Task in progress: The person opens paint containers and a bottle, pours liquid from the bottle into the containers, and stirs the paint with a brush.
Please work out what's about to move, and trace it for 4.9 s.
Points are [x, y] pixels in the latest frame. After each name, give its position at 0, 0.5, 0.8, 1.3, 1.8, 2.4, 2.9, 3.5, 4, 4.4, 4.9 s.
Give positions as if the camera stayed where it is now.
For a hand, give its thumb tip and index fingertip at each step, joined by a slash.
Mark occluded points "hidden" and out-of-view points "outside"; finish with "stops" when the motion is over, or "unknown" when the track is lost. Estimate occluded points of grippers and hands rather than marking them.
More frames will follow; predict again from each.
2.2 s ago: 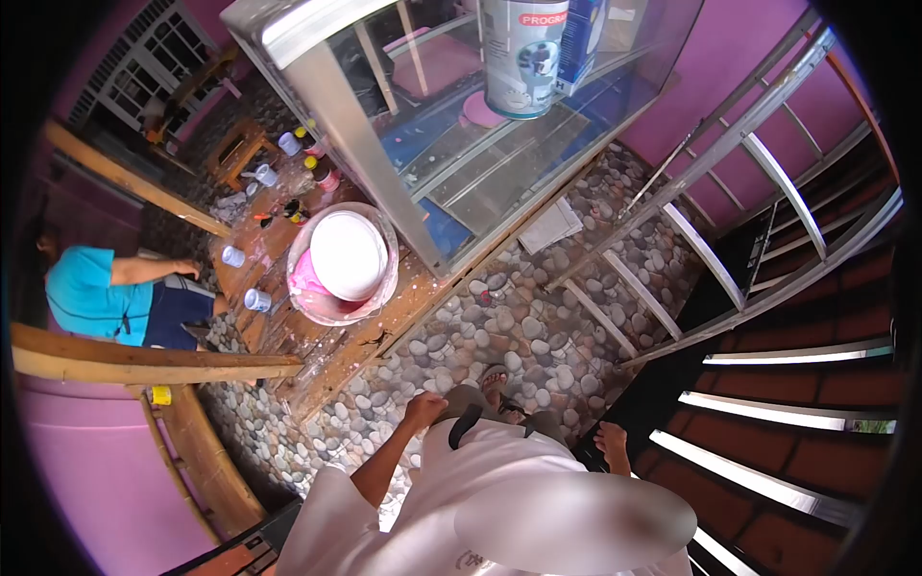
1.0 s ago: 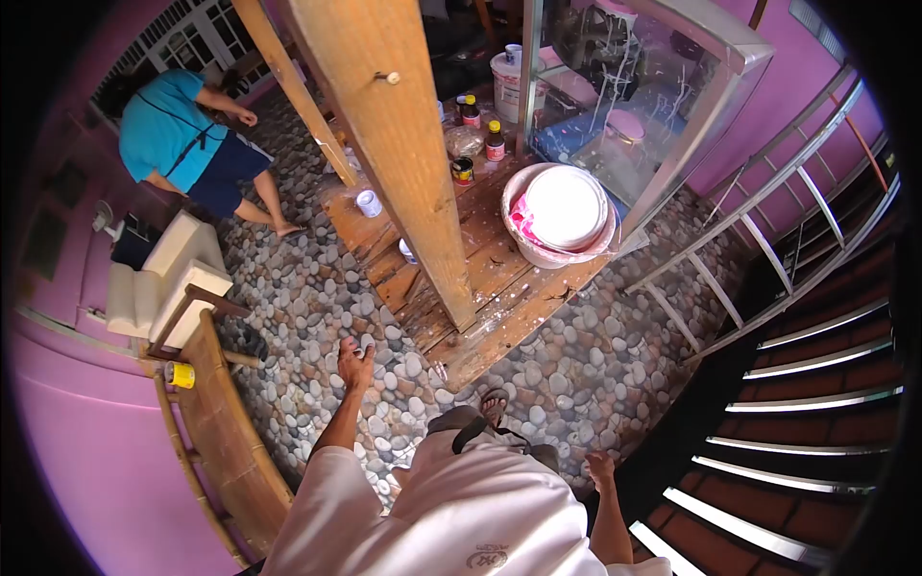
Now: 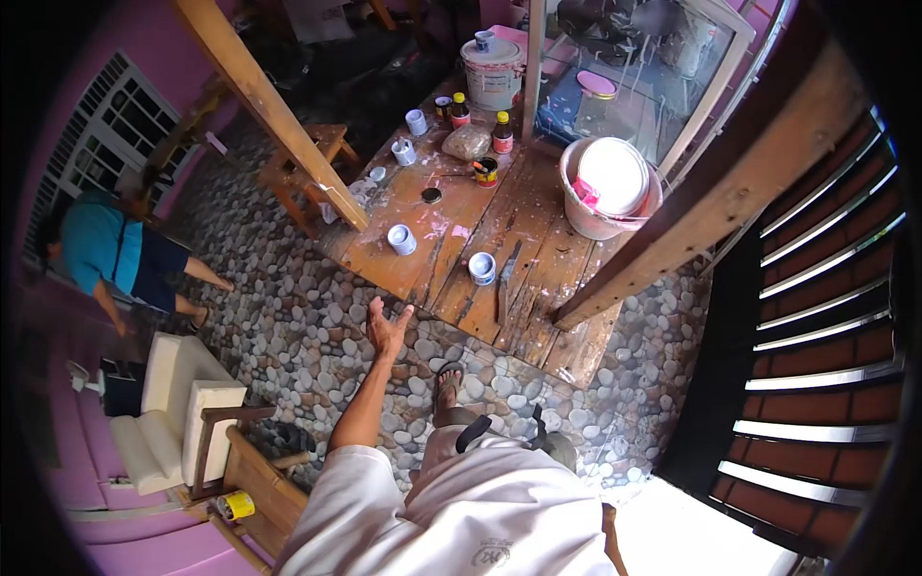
round white can lid: [481, 264] [481, 264] [481, 264] [481, 264] [486, 267] [485, 266] [469, 239] stops
yellow bottle cap: [458, 98] [458, 98] [458, 98] [458, 98] [458, 98] [458, 98] [458, 98] [458, 98] [458, 98] [459, 99] [454, 76]
left hand: [411, 307]/[380, 296] [414, 249]/[396, 232] [419, 248]/[396, 226] [485, 276]/[487, 247] [484, 275]/[485, 255] [485, 275]/[490, 257] [465, 227]/[473, 232] [466, 230]/[462, 235] [457, 150]/[451, 150] [461, 111]/[444, 105] [461, 80]/[456, 85]
right hand: [594, 494]/[594, 493] [523, 486]/[530, 485] [511, 488]/[519, 489] [508, 470]/[516, 473] [490, 409]/[499, 411] [474, 281]/[498, 268] [471, 278]/[498, 266] [473, 305]/[494, 301] [492, 419]/[496, 421] [424, 474]/[428, 478] [421, 467]/[426, 471]

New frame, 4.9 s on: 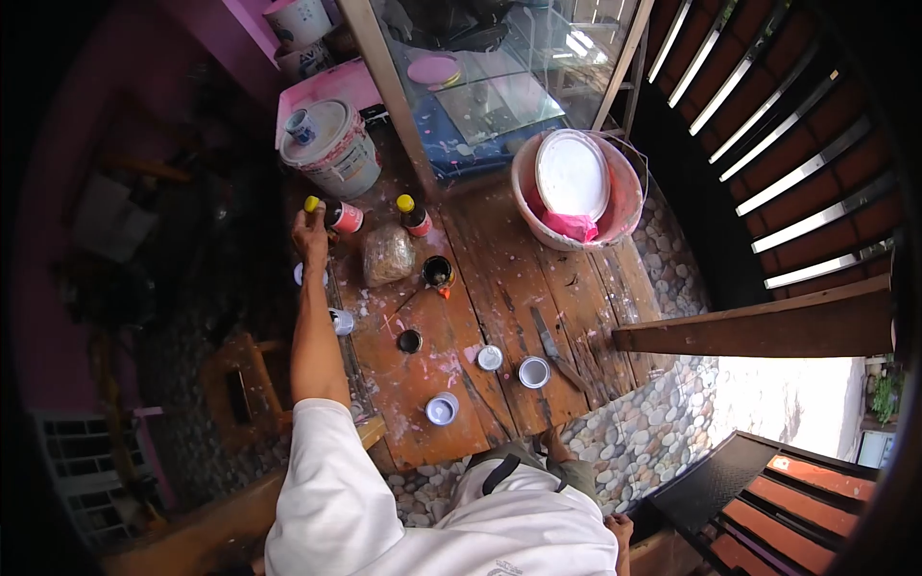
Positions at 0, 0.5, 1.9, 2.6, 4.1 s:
brown bottle with red label: [340, 216] [407, 222] [604, 442] [602, 426] [600, 420]
yellow bottle cap: [313, 204] [368, 185] [616, 442] [611, 424] [600, 425]
left hand: [322, 202]/[320, 210] [387, 194]/[375, 182] [606, 441]/[606, 423] [606, 409]/[588, 403] [598, 425]/[584, 421]
right hand: [607, 517]/[611, 514] [619, 438]/[624, 426] [593, 459]/[600, 418] [593, 447]/[607, 411] [594, 438]/[608, 403]

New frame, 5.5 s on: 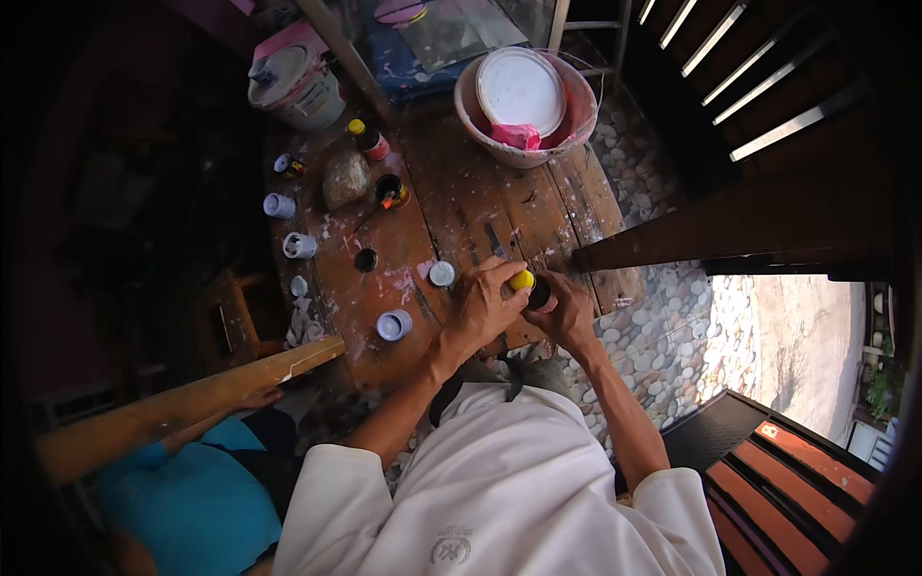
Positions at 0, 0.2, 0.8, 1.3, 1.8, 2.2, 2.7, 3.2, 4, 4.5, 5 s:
brown bottle with red label: [539, 294] [515, 258] [464, 205] stops
yellow bottle cap: [521, 281] [500, 245] [458, 192] stops
small open white paint can: [300, 246] [300, 246] [300, 246] [295, 247] [333, 263] [522, 308] [591, 327] [600, 323] [610, 330] [611, 325] [611, 319]
small paintbrush: [292, 248] [292, 248] [292, 248] [291, 248] [338, 277] [541, 343] [632, 375] [662, 372] [664, 348] [677, 344] [679, 351]
left hand: [528, 288]/[519, 275] [501, 260]/[507, 228] [326, 252]/[298, 271] [313, 237]/[287, 255] [356, 259]/[327, 266] [529, 321]/[505, 291] [591, 341]/[581, 306] [602, 341]/[589, 309] [612, 344]/[604, 316] [615, 340]/[604, 311] [618, 336]/[606, 306]
right hand: [527, 305]/[539, 277] [506, 271]/[513, 237] [445, 212]/[463, 183] [509, 247]/[523, 220] [449, 335]/[453, 300] [521, 359]/[537, 334] [612, 372]/[622, 363] [653, 368]/[657, 362] [676, 335]/[656, 349] [686, 332]/[673, 344] [686, 354]/[677, 350]

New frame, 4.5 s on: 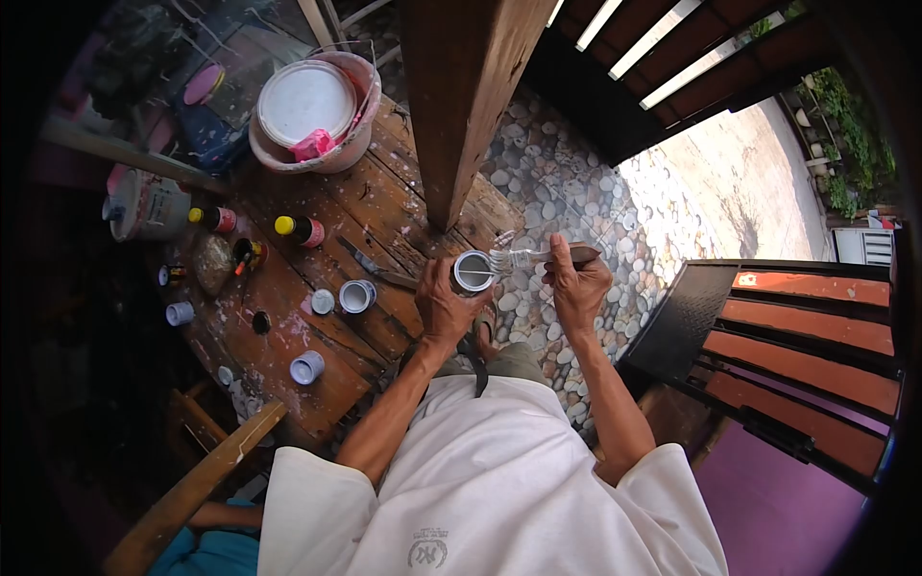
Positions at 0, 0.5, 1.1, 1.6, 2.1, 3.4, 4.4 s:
small open white paint can: [474, 272] [470, 267] [470, 265] [474, 263] [491, 249] [484, 259] [469, 263]
small paintbrush: [542, 258] [541, 266] [526, 284] [530, 277] [556, 263] [537, 255] [539, 251]
left hand: [491, 283]/[462, 262] [491, 278]/[462, 256] [486, 283]/[460, 258] [492, 280]/[465, 258] [512, 265]/[482, 242] [500, 273]/[471, 248] [487, 280]/[456, 254]
right hand: [553, 239]/[550, 258] [562, 262]/[551, 263] [536, 292]/[532, 282] [544, 286]/[539, 277] [569, 272]/[562, 263] [563, 230]/[554, 244] [571, 233]/[557, 244]

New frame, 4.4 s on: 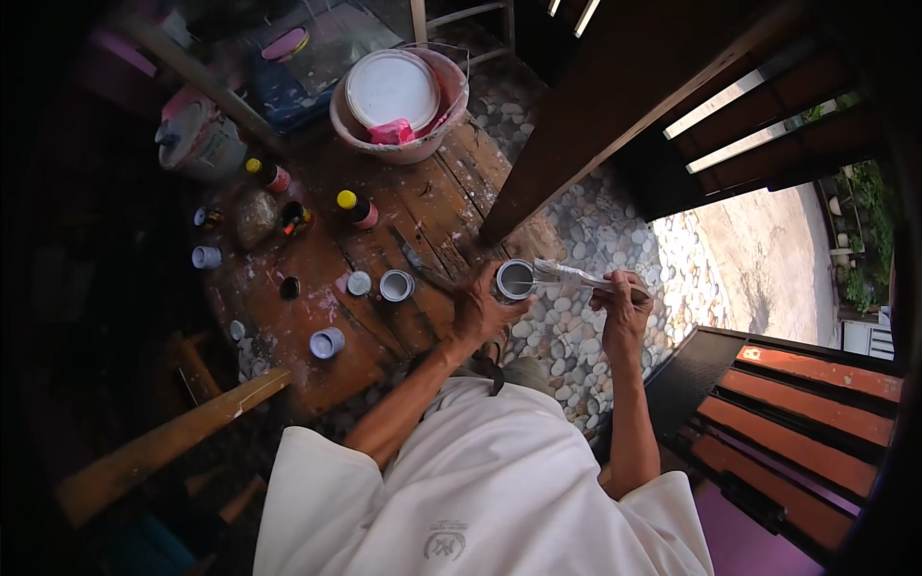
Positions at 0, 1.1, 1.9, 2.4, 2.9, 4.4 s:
small open white paint can: [516, 279] [285, 278] [257, 271] stops
small paintbrush: [591, 281] [529, 293] [520, 302] [521, 323] [496, 309] [543, 278]
small white paint can: [206, 258] [206, 258] [206, 258] [209, 259] [191, 262] [496, 298]
round white can lid: [199, 256] [199, 256] [199, 256] [203, 259] [186, 262] [507, 296]
left hand: [533, 298]/[511, 268] [303, 278]/[276, 276] [260, 272]/[239, 279] [221, 261]/[209, 277] [203, 253]/[192, 272] [504, 315]/[487, 283]
right hand: [620, 271]/[605, 279] [558, 293]/[550, 293] [551, 306]/[543, 305] [545, 324]/[542, 325] [525, 305]/[519, 309] [526, 290]/[528, 287]

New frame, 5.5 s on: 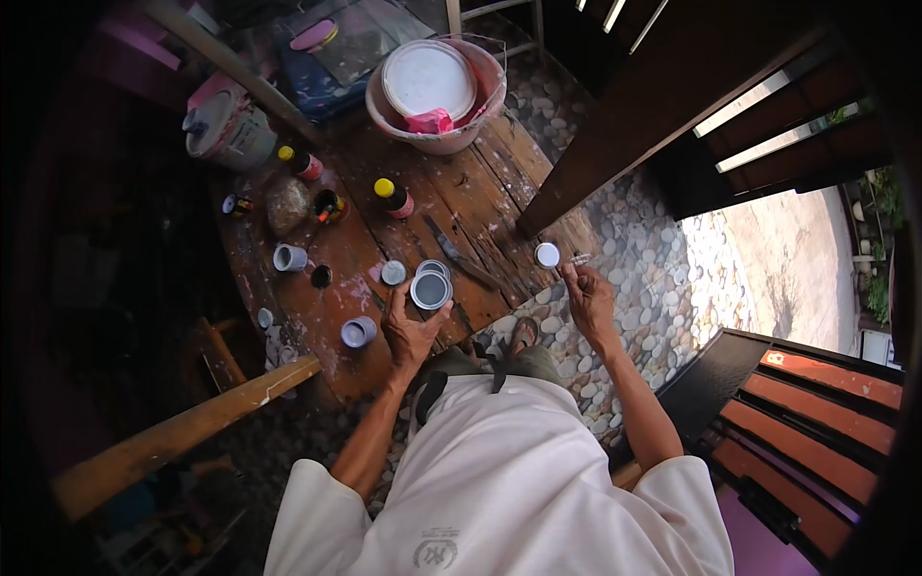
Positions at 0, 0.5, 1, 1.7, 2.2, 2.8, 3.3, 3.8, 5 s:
brown bottle with red label: [396, 202] [396, 202] [396, 202] [395, 202] [398, 208] [367, 261] [371, 279] [413, 311] [444, 321]
yellow bottle cap: [383, 187] [383, 187] [383, 187] [381, 186] [369, 186] [324, 240] [334, 266] [372, 308] [359, 321]
small paintbrush: [576, 265] [539, 249] [516, 240] [503, 228] [512, 227] [480, 217] [419, 211] [402, 221] [402, 221]
small white paint can: [431, 291] [466, 224] [491, 235] [490, 233] [490, 233] [463, 227] [412, 230] [395, 242] [395, 242]
left hand: [448, 303]/[419, 281] [472, 240]/[457, 211] [496, 254]/[492, 222] [396, 190]/[377, 188] [386, 190]/[375, 193] [341, 246]/[338, 240] [350, 275]/[342, 262] [386, 314]/[377, 282] [364, 325]/[361, 309]
right hand: [565, 270]/[570, 280] [550, 251]/[551, 249] [512, 241]/[516, 235] [499, 229]/[503, 220] [506, 243]/[521, 240] [456, 241]/[473, 213] [428, 246]/[429, 209] [401, 340]/[410, 293] [424, 351]/[431, 306]

